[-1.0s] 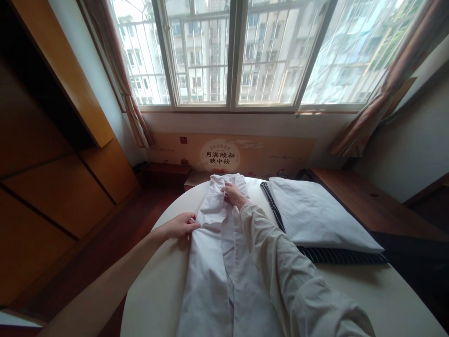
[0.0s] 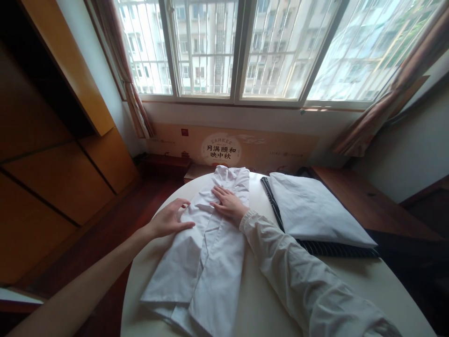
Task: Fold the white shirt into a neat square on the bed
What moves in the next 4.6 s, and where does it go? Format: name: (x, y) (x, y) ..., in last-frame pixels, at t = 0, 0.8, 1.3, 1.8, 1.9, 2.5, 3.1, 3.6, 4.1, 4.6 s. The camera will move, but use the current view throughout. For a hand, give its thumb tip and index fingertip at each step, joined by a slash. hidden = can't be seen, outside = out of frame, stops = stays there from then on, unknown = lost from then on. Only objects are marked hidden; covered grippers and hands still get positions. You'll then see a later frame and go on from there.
white collared shirt: (212, 234) (209, 227) (208, 226) (207, 225) (206, 226) (207, 225) (206, 225) (201, 218) (200, 214) (199, 215)
left hand: (193, 223)/(192, 207) (174, 257)/(176, 240) (151, 248)/(161, 252) (177, 234)/(185, 225) (189, 234)/(198, 213) (195, 227)/(193, 226) (204, 235)/(197, 238) (189, 227)/(189, 228) (186, 222)/(189, 220) (178, 239)/(187, 220)
right hand: (211, 204)/(210, 191) (217, 194)/(220, 184) (217, 194)/(220, 183) (214, 199)/(213, 187) (214, 202)/(212, 189) (228, 196)/(225, 192) (239, 199)/(234, 197) (237, 191)/(235, 190) (235, 194)/(234, 187) (224, 214)/(232, 196)

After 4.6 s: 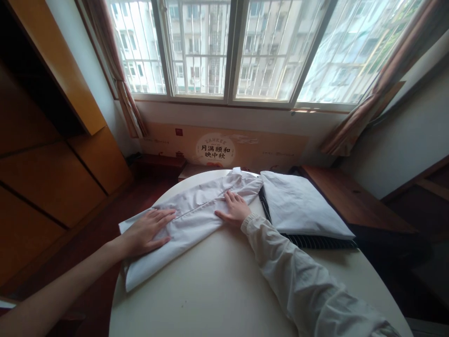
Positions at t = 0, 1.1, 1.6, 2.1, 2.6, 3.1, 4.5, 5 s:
white collared shirt: (190, 213) (184, 220) stops
left hand: (168, 237)/(178, 218) (251, 203)/(246, 201) (250, 208)/(246, 207) (250, 203)/(244, 203) (246, 198)/(244, 198) (261, 197)/(255, 196) (254, 199)/(244, 189) (258, 206)/(261, 199)
right hand: (215, 212)/(223, 195) (259, 198)/(257, 193) (260, 197)/(254, 194) (260, 201)/(255, 196) (261, 191)/(260, 193) (265, 189)/(263, 192) (259, 189)/(262, 192) (261, 191)/(261, 191)

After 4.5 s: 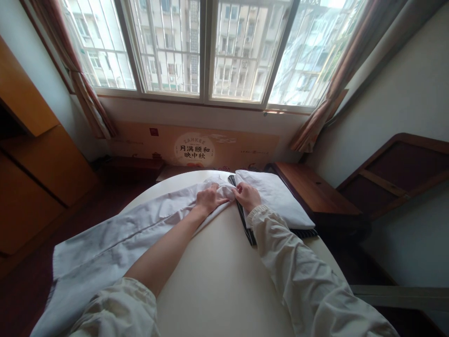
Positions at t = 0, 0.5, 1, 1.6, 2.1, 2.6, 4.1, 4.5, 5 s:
left hand: (229, 199)/(219, 189) (231, 206)/(235, 198) (232, 208)/(234, 195) (235, 211)/(236, 194) (237, 201)/(232, 198) (229, 194)/(229, 193) (230, 214)/(239, 207) (225, 206)/(231, 203) (217, 197)/(219, 192)
right hand: (233, 189)/(236, 191) (235, 190)/(235, 190) (238, 191)/(236, 191) (240, 189)/(239, 190) (239, 191)/(240, 194) (238, 192)/(240, 195) (241, 191)/(235, 190) (236, 194)/(232, 192) (232, 202)/(228, 203)

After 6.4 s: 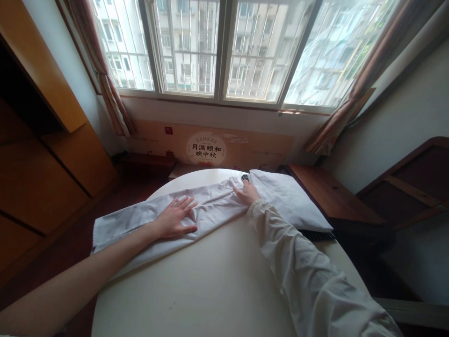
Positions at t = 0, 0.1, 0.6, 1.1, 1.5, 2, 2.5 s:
white collared shirt: (182, 216) (183, 217) (187, 213) (212, 205) (233, 209) stops
left hand: (197, 229)/(199, 205) (196, 229)/(198, 205) (191, 230)/(198, 205) (201, 220)/(207, 200) (206, 212)/(209, 198) (191, 208)/(179, 210) (188, 201)/(181, 202)
right hand: (233, 188)/(241, 181) (234, 190)/(243, 182) (228, 190)/(232, 191) (263, 184)/(264, 182) (290, 195)/(300, 190) (249, 212)/(253, 212) (251, 213)/(250, 206)

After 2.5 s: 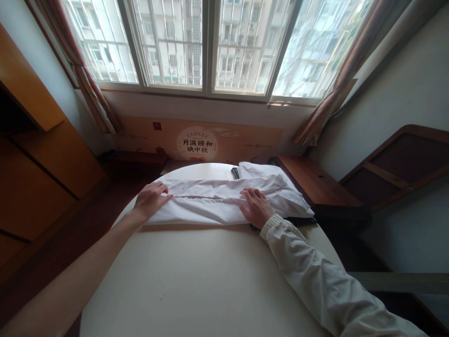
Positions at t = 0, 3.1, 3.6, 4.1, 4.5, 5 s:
white collared shirt: (220, 200) (207, 201) (213, 199) (208, 198) (226, 196) (228, 198)
left hand: (175, 195)/(169, 197) (190, 162)/(186, 166) (223, 189)/(221, 189) (192, 216)/(182, 190) (187, 216)/(199, 203) (192, 220)/(201, 215)
right hand: (237, 203)/(237, 197) (220, 182)/(215, 180) unknown

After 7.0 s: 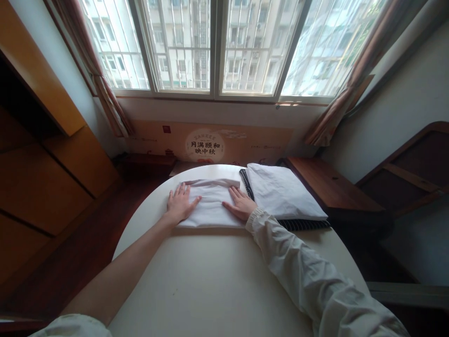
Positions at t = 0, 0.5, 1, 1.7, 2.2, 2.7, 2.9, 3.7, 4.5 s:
left hand: (200, 197)/(191, 187) (202, 193)/(200, 184) (193, 203)/(190, 189) (175, 228)/(182, 206) (175, 212)/(182, 199) (170, 214)/(174, 203) (170, 214)/(173, 204) (170, 208)/(176, 208) (176, 205)/(182, 200)
right hand: (223, 202)/(230, 189) (211, 194)/(214, 182) (217, 200)/(223, 186) (222, 232)/(222, 203) (235, 222)/(223, 201) (237, 221)/(225, 201) (236, 221)/(225, 201) (239, 214)/(227, 198) (247, 215)/(240, 190)

